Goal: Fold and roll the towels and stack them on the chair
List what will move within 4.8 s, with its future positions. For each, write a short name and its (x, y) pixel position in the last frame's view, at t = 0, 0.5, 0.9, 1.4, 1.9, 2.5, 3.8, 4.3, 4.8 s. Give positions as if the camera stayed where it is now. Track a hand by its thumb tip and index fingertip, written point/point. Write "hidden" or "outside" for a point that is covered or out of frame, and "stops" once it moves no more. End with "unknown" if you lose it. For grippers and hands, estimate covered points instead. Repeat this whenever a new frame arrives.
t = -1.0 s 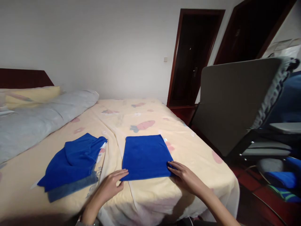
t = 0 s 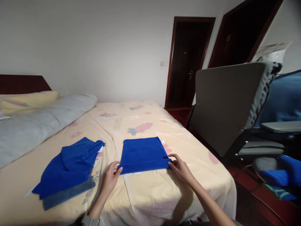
left hand: (122, 167)/(120, 163) (122, 172)/(122, 171) (127, 174)/(131, 171) (135, 178)/(143, 170) (130, 179)/(136, 169) (127, 179)/(136, 171) unknown
right hand: (169, 162)/(168, 157) (171, 165)/(169, 165) (162, 167)/(157, 165) (156, 174)/(149, 167) (165, 171)/(160, 162) (166, 172)/(159, 163) (170, 169)/(164, 163) (173, 169)/(163, 162) (169, 152)/(165, 154)

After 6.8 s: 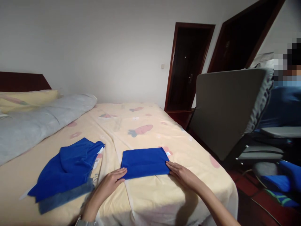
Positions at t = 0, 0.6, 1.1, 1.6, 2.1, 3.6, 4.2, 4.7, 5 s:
blue microfiber towel: (145, 163) (145, 162) (145, 161) (145, 156) (148, 165) (145, 156) (145, 151) (145, 153) (150, 156)
left hand: (124, 179)/(129, 170) (131, 177)/(138, 169) (122, 176)/(130, 167) (125, 157)/(123, 153) (123, 166)/(123, 164) (128, 153)/(129, 153) (137, 158)/(140, 150) (124, 159)/(132, 153) (128, 163)/(132, 157)
right hand: (171, 171)/(164, 164) (161, 175)/(154, 166) (171, 173)/(164, 163) (165, 153)/(165, 150) (170, 160)/(167, 159) (165, 149)/(163, 151) (154, 157)/(150, 147) (163, 153)/(158, 147) (172, 159)/(165, 152)

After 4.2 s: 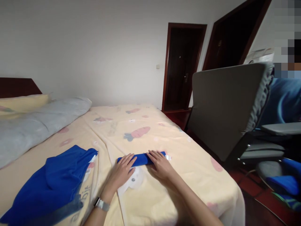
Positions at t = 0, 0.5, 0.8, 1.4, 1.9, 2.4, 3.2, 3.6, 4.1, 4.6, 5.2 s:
blue microfiber towel: (142, 159) (142, 161) (146, 165) (148, 193) (159, 198) outside outside outside hidden hidden hidden
blue microfiber towel: (68, 167) (68, 167) (68, 167) (68, 167) (68, 167) (68, 167) (68, 167) (68, 167) (68, 167) (65, 174) (105, 198)
left hand: (133, 167)/(136, 157) (118, 169)/(127, 160) (123, 174)/(126, 167) (120, 196)/(121, 189) (125, 190)/(126, 181) (102, 186)/(104, 181) (103, 186)/(107, 183) (82, 191)/(82, 183) (72, 198)/(65, 193) (75, 192)/(76, 190) (126, 211)/(131, 222)
right hand: (151, 164)/(147, 154) (161, 159)/(155, 153) (171, 166)/(164, 159) (173, 180)/(173, 180) (187, 195)/(185, 191) outside outside unknown

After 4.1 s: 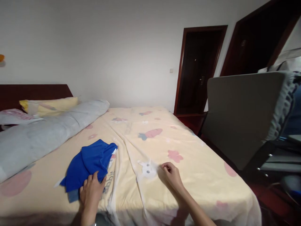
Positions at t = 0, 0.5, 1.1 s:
blue microfiber towel: (97, 156) (97, 157) (128, 177)
left hand: (103, 175)/(97, 172) (107, 170)/(107, 170) (146, 186)/(150, 195)
right hand: (164, 164)/(162, 166) (157, 171)/(154, 173) (153, 193)/(156, 194)

